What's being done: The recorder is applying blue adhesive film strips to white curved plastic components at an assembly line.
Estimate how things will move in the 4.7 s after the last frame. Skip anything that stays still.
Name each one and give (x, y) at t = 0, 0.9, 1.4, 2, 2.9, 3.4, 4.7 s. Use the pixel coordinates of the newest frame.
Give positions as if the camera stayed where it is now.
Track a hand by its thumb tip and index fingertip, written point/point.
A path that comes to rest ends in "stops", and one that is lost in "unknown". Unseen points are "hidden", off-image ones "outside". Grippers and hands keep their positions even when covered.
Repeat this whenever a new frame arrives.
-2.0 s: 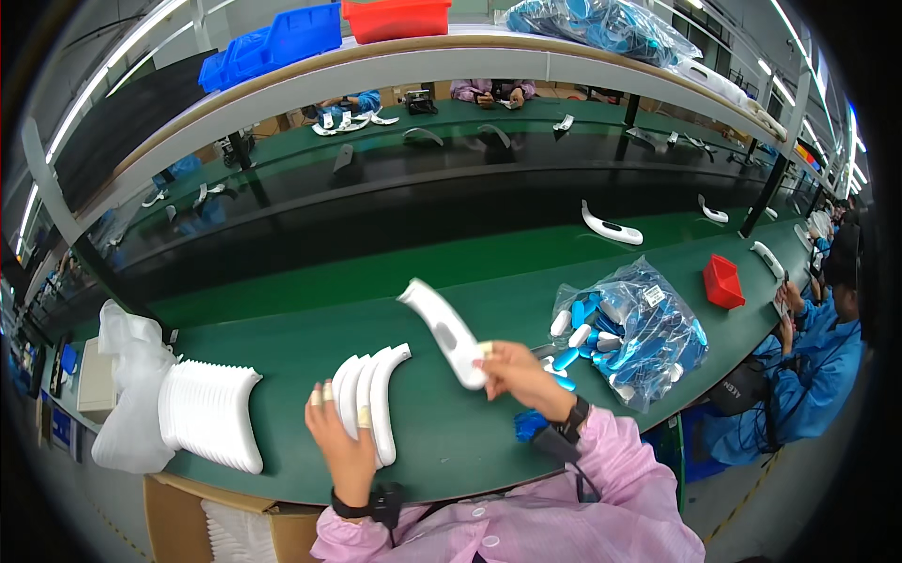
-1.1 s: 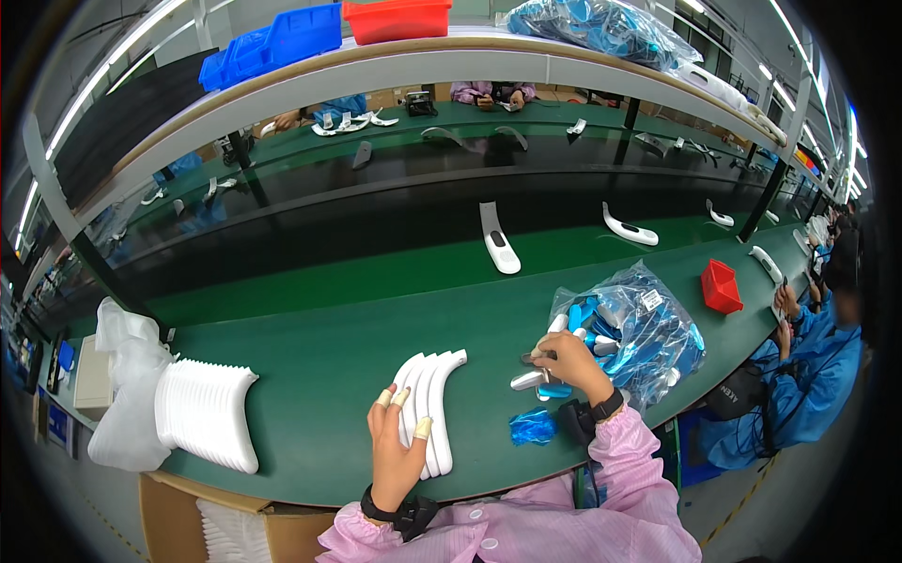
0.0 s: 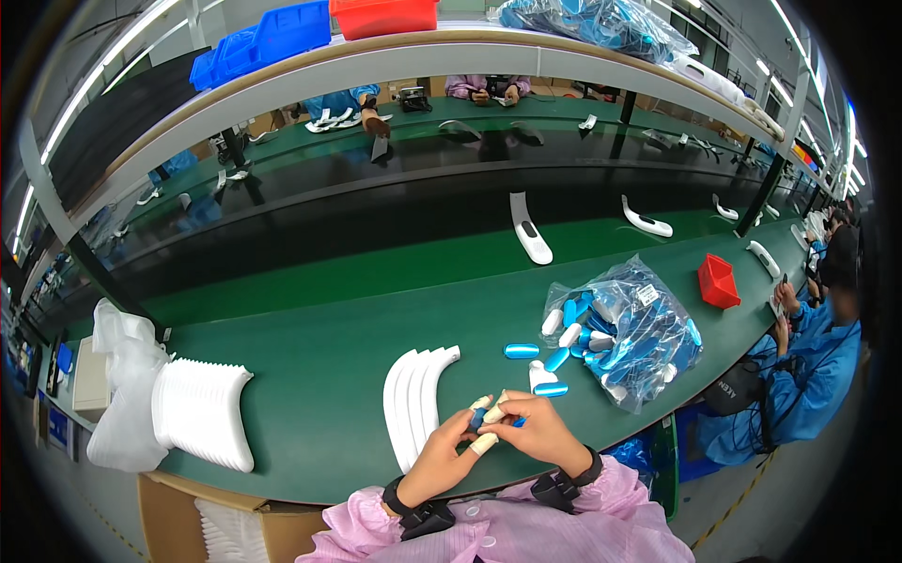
white curved plastic shell: (430, 397) (430, 397) (430, 397) (438, 384) (471, 398) (470, 398) (514, 258)
oval tinted plastic insert: (482, 418) (481, 421) (462, 417) (496, 398) (470, 414) (474, 421) hidden
left hand: (489, 438)/(489, 403) (481, 444)/(484, 416) (464, 429)/(467, 413) (458, 428)/(441, 387) (469, 439)/(455, 386) (474, 441)/(455, 390) (414, 414)/(386, 385)
right hand: (484, 431)/(485, 421) (479, 434)/(486, 427) (537, 423)/(537, 409) (504, 396)/(499, 376) (474, 412)/(473, 390) (477, 416)/(478, 383) (506, 339)/(508, 314)

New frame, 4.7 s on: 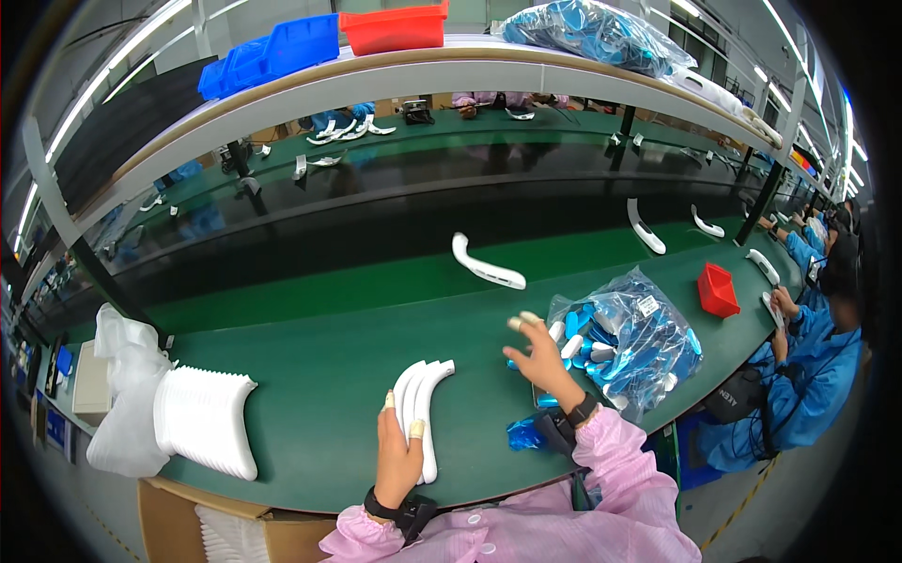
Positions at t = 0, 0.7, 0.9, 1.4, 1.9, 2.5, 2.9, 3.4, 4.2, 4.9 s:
white curved plastic shell: (424, 408) (424, 408) (424, 408) (424, 408) (424, 408) (424, 408) (446, 388) (465, 404) (466, 408) (436, 288)
white curved plastic shell: (410, 401) (410, 401) (410, 401) (410, 401) (410, 401) (410, 401) (410, 401) (410, 401) (410, 401) (428, 391)
oval tinted plastic insert: hidden hidden (530, 350) (487, 421) (484, 433) (480, 430) (499, 403) (479, 421) (468, 419) hidden
left hand: (417, 425)/(390, 396) (457, 429)/(459, 408) (467, 431)/(465, 399) (493, 450)/(483, 399) (487, 452)/(483, 413) (463, 437)/(457, 420) (463, 433)/(439, 394) (450, 431)/(444, 395) (462, 438)/(444, 392) (430, 424)/(418, 393)
right hand: (508, 351)/(510, 326) (524, 361)/(527, 357) (525, 353)/(528, 351) (487, 436)/(487, 428) (487, 444)/(489, 437) (509, 438)/(509, 420) (510, 415)/(510, 401) (488, 419)/(482, 400) (471, 420)/(471, 384) (499, 276)/(505, 267)

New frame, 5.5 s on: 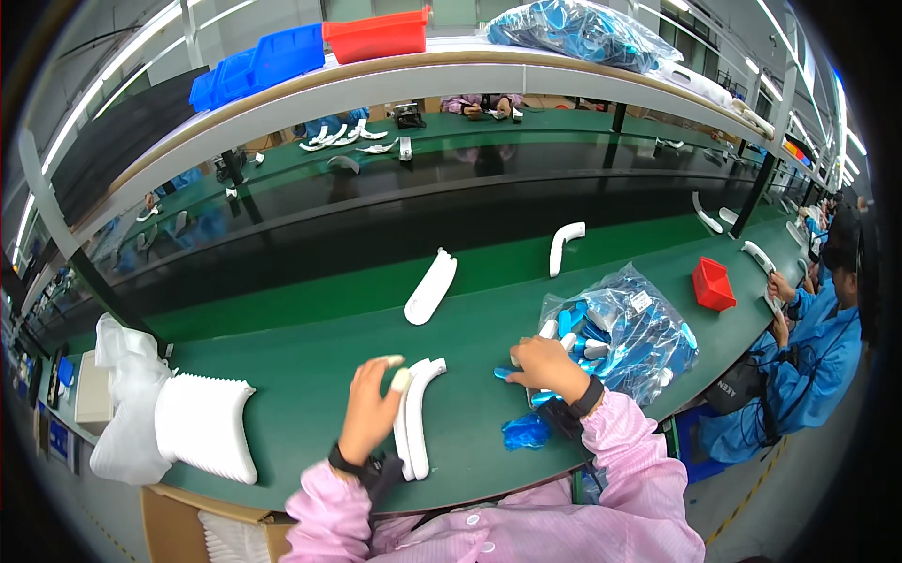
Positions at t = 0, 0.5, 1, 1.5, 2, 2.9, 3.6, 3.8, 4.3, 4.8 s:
white curved plastic shell: (431, 289) (442, 264) (645, 236) stops
white curved plastic shell: (416, 418) (416, 418) (416, 418) (416, 418) (416, 418) (440, 399) (459, 405) (455, 404) (447, 410) (420, 336)
oval tinted plastic insert: (507, 374) (508, 370) (485, 409) (476, 432) (428, 408) (479, 417) (459, 422) (454, 423) (455, 421) (429, 334)
left hand: (410, 377)/(403, 360) (410, 307)/(403, 293) (484, 439)/(473, 391) (482, 453)/(477, 416) (419, 413)/(427, 380) (435, 433)/(424, 399) (463, 444)/(445, 398) (459, 441)/(442, 400) (454, 441)/(439, 400) (290, 384)/(269, 361)
right hand: (513, 380)/(523, 362) (510, 377)/(515, 367) (484, 424)/(490, 418) (482, 449)/(482, 442) (523, 439)/(524, 429) (487, 413)/(482, 387) (458, 416)/(464, 405) (457, 419)/(466, 395) (465, 399)/(480, 369) (449, 351)/(447, 357)

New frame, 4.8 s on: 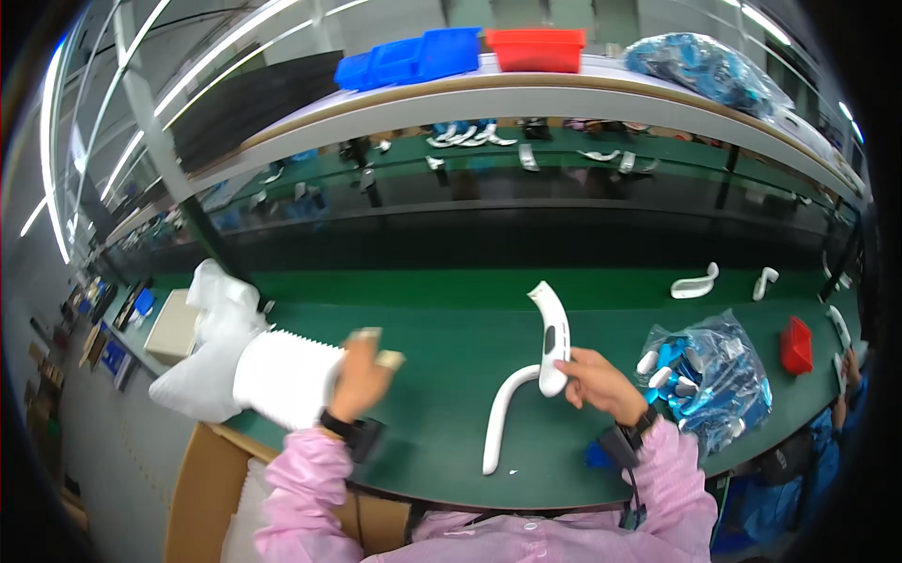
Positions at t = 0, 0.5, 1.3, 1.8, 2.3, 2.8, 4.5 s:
white curved plastic shell: (554, 338) (616, 274) stops
white curved plastic shell: (498, 412) (498, 412) (498, 412) (498, 412) (498, 412) (498, 412) (540, 386)
stack of white curved shells: (289, 377) (280, 373) (294, 380) (392, 399) (441, 390) stops
oval tinted plastic insert: (631, 424) (631, 424) (631, 424) (633, 424) (647, 401) (598, 418) (614, 399)
left hand: (391, 363)/(375, 338) (226, 356)/(217, 364) (242, 358)/(235, 362) (313, 393)/(315, 402) (361, 352)/(353, 336) (583, 449)/(589, 415) (560, 453)/(542, 404)
right hand: (556, 360)/(552, 366) (560, 319)/(570, 302) (647, 409)/(652, 393) (629, 433)/(632, 418) (644, 407)/(647, 404) (589, 435)/(596, 430) (606, 419)/(608, 400)

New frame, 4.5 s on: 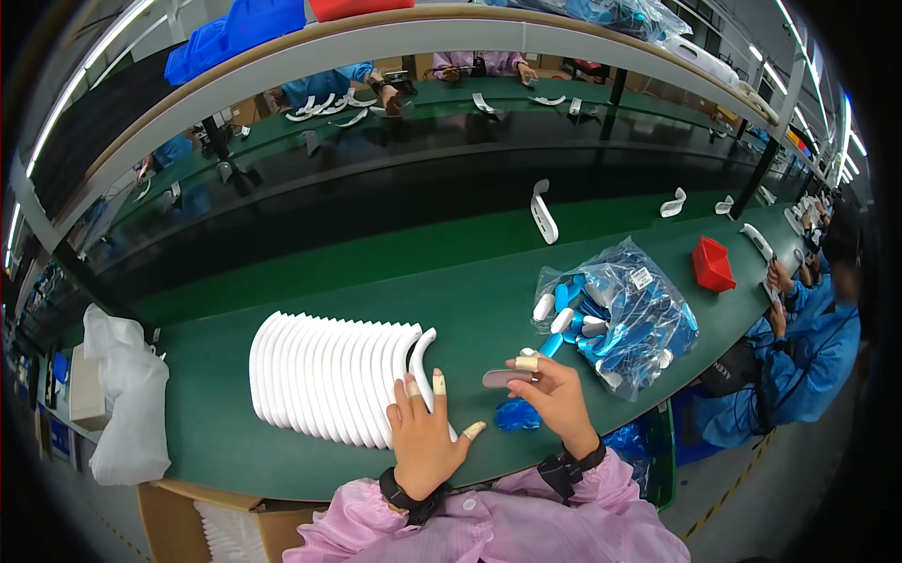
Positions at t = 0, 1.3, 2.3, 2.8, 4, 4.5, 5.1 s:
white curved plastic shell: (419, 370) (461, 392) (436, 220) stops
oval tinted plastic insert: (506, 377) (463, 406) (437, 216) stops
oval tinted plastic insert: hidden hidden hidden (514, 375) (453, 400) (467, 415) (481, 390)
left hand: (472, 424)/(437, 377) (462, 426)/(448, 384) (418, 404)/(412, 382) (455, 415)/(452, 385) (450, 415)/(453, 377) (445, 419)/(462, 389) (442, 408)/(411, 359)
right hand: (512, 383)/(509, 363) (465, 396)/(472, 360) (481, 325)/(489, 315) (521, 374)/(531, 370) (520, 420)/(521, 404) (488, 408)/(483, 403) (491, 394)/(483, 368)

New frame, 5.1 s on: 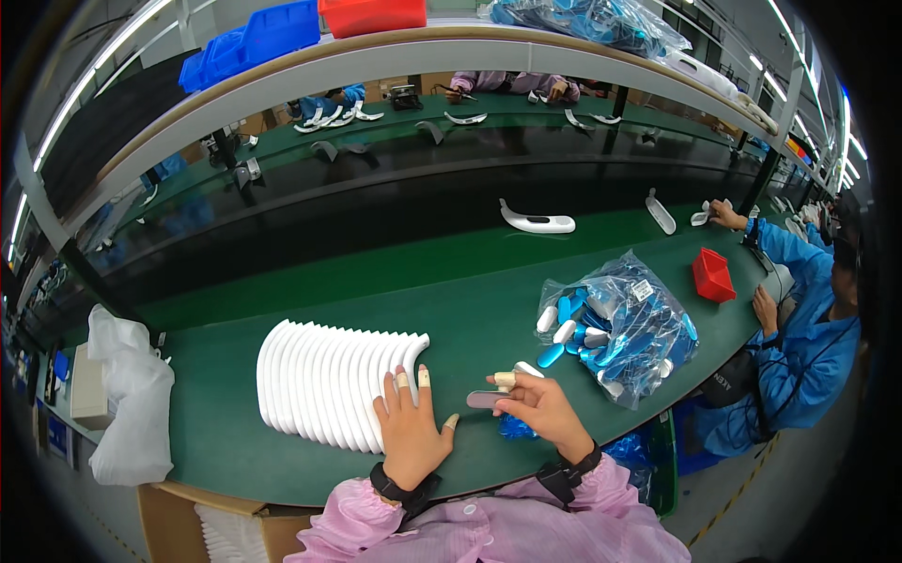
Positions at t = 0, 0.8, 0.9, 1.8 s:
white curved plastic shell: (410, 366) (432, 378) (435, 379) (466, 401)
white curved plastic shell: (397, 363) (401, 363) (406, 363) (413, 377)
oval tinted plastic insert: (488, 400) (480, 402) (477, 403) (468, 421)
left hand: (448, 418)/(418, 369) (426, 414)/(407, 375) (425, 414)/(410, 375) (470, 443)/(450, 387)
right hand: (498, 404)/(489, 379) (494, 395)/(487, 378) (489, 396)/(481, 379) (468, 409)/(477, 381)

